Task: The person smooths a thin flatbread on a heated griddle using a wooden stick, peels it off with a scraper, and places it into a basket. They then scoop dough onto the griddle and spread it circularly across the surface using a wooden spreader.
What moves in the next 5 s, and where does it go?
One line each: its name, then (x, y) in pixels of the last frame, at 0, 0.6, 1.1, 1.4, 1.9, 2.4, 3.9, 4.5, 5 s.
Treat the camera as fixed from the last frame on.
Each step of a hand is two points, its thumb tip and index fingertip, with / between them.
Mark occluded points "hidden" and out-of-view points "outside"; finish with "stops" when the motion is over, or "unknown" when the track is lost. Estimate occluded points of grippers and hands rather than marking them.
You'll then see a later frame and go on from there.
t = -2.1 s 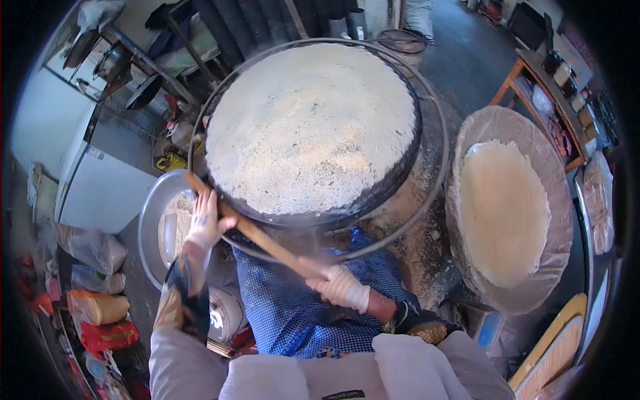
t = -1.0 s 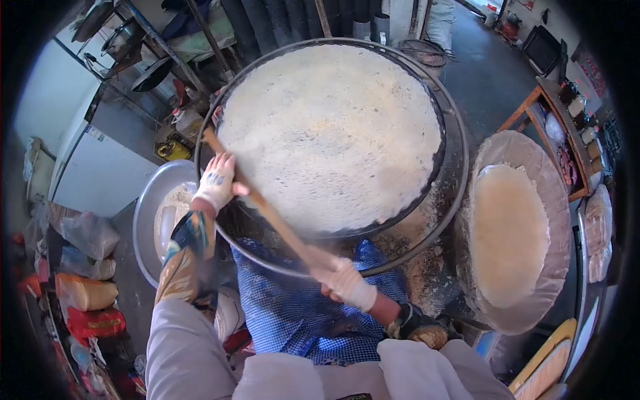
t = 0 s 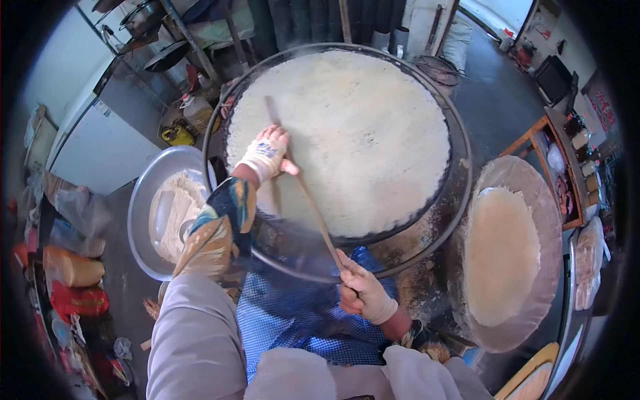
long flat wooden stick: (307, 195) (407, 224) (347, 195) (276, 216) (276, 221) (410, 278) (406, 193) (279, 243) (361, 219)
left hand: (296, 178)/(284, 133) (407, 229)/(400, 163) (340, 182)/(332, 137) (266, 196)/(250, 156) (287, 271)/(289, 265) (409, 296)/(410, 239) (401, 184)/(386, 148) (272, 238)/(251, 195) (286, 271)/(273, 261)
right hand: (344, 275)/(335, 253) (410, 337)/(421, 314) (384, 290)/(373, 269) (325, 296)/(316, 273) (331, 304)/(329, 280) (414, 373)/(423, 350) (432, 272)/(422, 256) (335, 312)/(332, 288) (397, 314)/(399, 291)

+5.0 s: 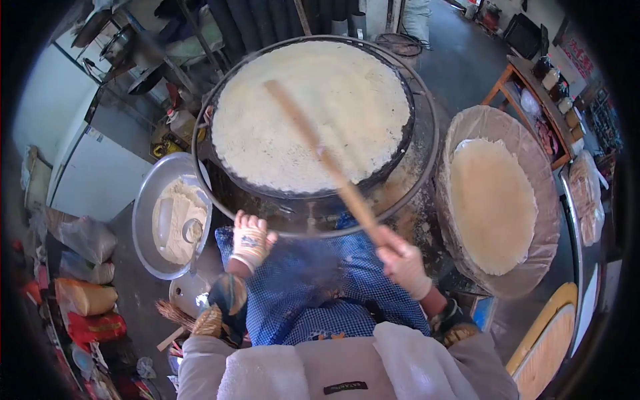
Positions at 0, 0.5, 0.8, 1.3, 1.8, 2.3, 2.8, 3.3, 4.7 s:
long flat wooden stick: (328, 165) (316, 196) (379, 209) (314, 187) (320, 203) (305, 167) (299, 209) (356, 177) (319, 181)
left hand: (275, 234)/(262, 227) (346, 270)/(336, 239) (379, 211)/(374, 158) (309, 177)/(296, 141) (335, 209)/(305, 157) (298, 155)/(286, 123) (304, 210)/(275, 163) (351, 167)/(345, 128) (312, 175)/(297, 137)
right hand: (382, 250)/(380, 228) (388, 272)/(382, 252) (406, 296)/(407, 277) (365, 249)/(355, 235) (387, 285)/(383, 264) (349, 224)/(336, 212) (369, 280)/(365, 256) (398, 247)/(386, 232) (363, 251)/(356, 232)

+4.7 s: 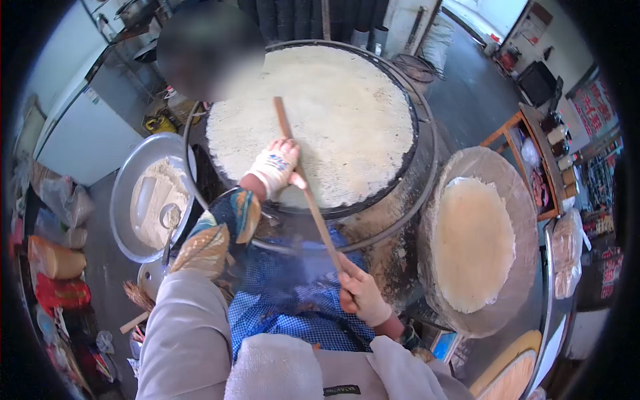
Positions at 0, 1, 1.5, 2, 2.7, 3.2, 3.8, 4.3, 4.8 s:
long flat wooden stick: (308, 195) (399, 150) (203, 292) (148, 324) hidden hidden (182, 303) (182, 303) hidden
blue-handled scraper: (447, 346) (447, 346) (447, 346) (447, 346) (447, 346) (439, 344) (408, 262) (315, 230) (320, 218)
left hand: (303, 190)/(295, 146) (307, 272)/(300, 259) (292, 304)/(291, 300) (270, 307)/(271, 300) (295, 287)/(294, 286) (286, 285)/(283, 286) (287, 294)/(285, 292) (260, 284)/(260, 272) (173, 172)/(180, 158)
right hand: (341, 279)/(338, 258) (394, 198)/(396, 184) (258, 330)/(246, 316) (170, 353)/(167, 340) (426, 346)/(454, 342) (431, 356)/(444, 352) (394, 285)/(392, 273) (316, 230)/(312, 220) (319, 208)/(322, 210)

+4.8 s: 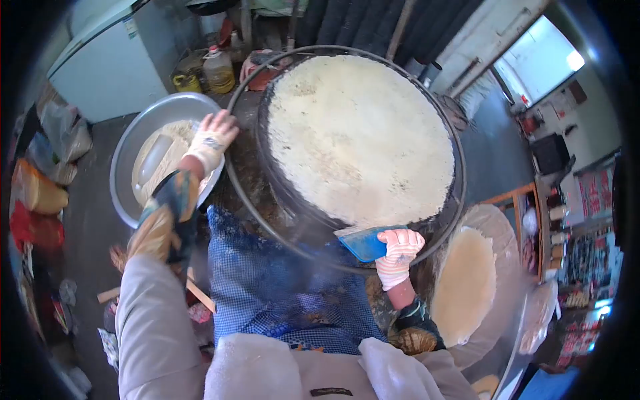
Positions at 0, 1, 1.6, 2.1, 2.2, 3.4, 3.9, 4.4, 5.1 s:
thin round pale flatbread: (360, 142) (370, 143) (373, 139) (374, 141) (374, 142) (376, 134) (365, 123) (374, 119) (387, 129)
round black rotating griddle with metal ring: (355, 152) (356, 150) (356, 150) (356, 150) (356, 150) (356, 150) (356, 150) (361, 152) (365, 161)
blue-handled scraper: (368, 242) (377, 258) (375, 256) (359, 244) (356, 241) (334, 217) (324, 180) (324, 162) (325, 159)
left hand: (221, 147)/(233, 134) (298, 307)/(294, 291) (289, 285)/(279, 268) (283, 279)/(275, 266) (279, 277)/(272, 265) (268, 269)/(261, 257) (201, 212)/(193, 186) (239, 174)/(248, 163) (303, 293)/(288, 268)
right hand: (380, 238)/(383, 241) (381, 241)/(381, 243) (376, 237)/(378, 240) (364, 227)/(364, 228) (361, 226)/(361, 227) (343, 216)/(345, 214) (340, 186)/(336, 174) (337, 168)/(334, 159) (339, 164)/(335, 155)

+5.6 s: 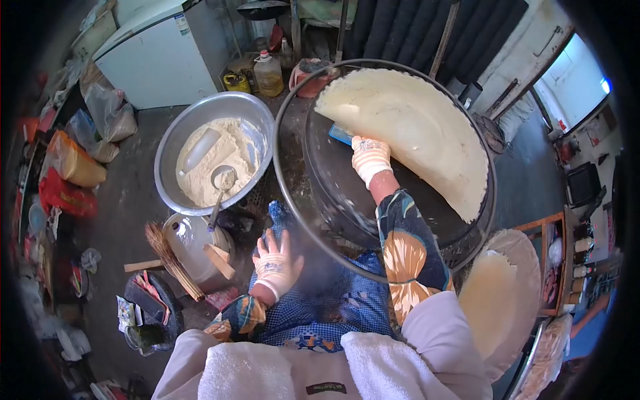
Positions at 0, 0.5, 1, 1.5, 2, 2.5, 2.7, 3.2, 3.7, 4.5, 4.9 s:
thin round pale flatbread: (415, 128) (426, 132) (437, 121) (403, 153) (403, 153) (403, 153) (404, 151) (406, 170) (428, 202) (512, 305) (488, 316)
blue-handled scraper: (344, 135) (358, 117) (420, 139) (419, 351) (429, 391) stops
left hand: (300, 262)/(284, 231) (300, 260)/(283, 230) (300, 261)/(282, 232) (295, 259)/(283, 230) (302, 257)/(293, 233) (358, 134)/(354, 103) (363, 124)/(360, 97) (384, 212)/(375, 184) (341, 276)/(350, 252) unknown
right hand: (361, 150)/(359, 144) (370, 132)/(370, 127) (425, 148)/(428, 139) (416, 358)/(419, 351) (419, 392)/(423, 397) (417, 377)/(425, 379) (405, 359)/(416, 356) (420, 263)/(403, 259) (492, 263)/(488, 260) (500, 301)/(499, 302) (459, 312)/(457, 312)

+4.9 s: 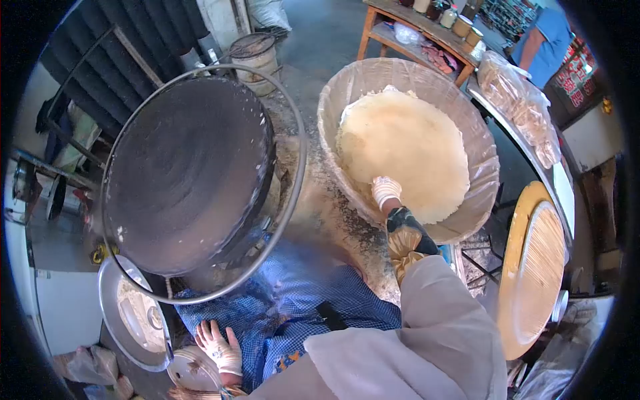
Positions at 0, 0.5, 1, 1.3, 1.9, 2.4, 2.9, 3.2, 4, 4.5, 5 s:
long flat wooden stick: (195, 375) (195, 375) (195, 375) (195, 375) outside outside outside stops
long flat wooden stick: (194, 365) (194, 365) (194, 365) (194, 365) (189, 392) outside (136, 350) (142, 372) (191, 386) outside (174, 391)
thin round pale flatbread: (403, 155) (363, 206) (363, 206) (363, 206) (363, 206) (363, 206) (363, 206) (363, 206) (363, 206) (363, 206) hidden
brown straw brush: (190, 394) (190, 394) (190, 394) (190, 394) (190, 394) (190, 394) (185, 399) (165, 398) outside (182, 397) outside
left hand: (229, 331)/(212, 323) (229, 338)/(211, 330) (229, 384)/(210, 378) outside outside (201, 398)/(202, 390) (202, 392)/outside outside outside outside outside
right hand: (377, 184)/(376, 185) (318, 188)/(322, 178) (220, 202)/(219, 184) (188, 262)/(184, 250) (195, 384)/(197, 384) outside/(228, 397) (191, 366)/(193, 365) (175, 372)/(178, 368) (217, 376)/(218, 371) (193, 389)/(192, 376) (205, 387)/(206, 375)

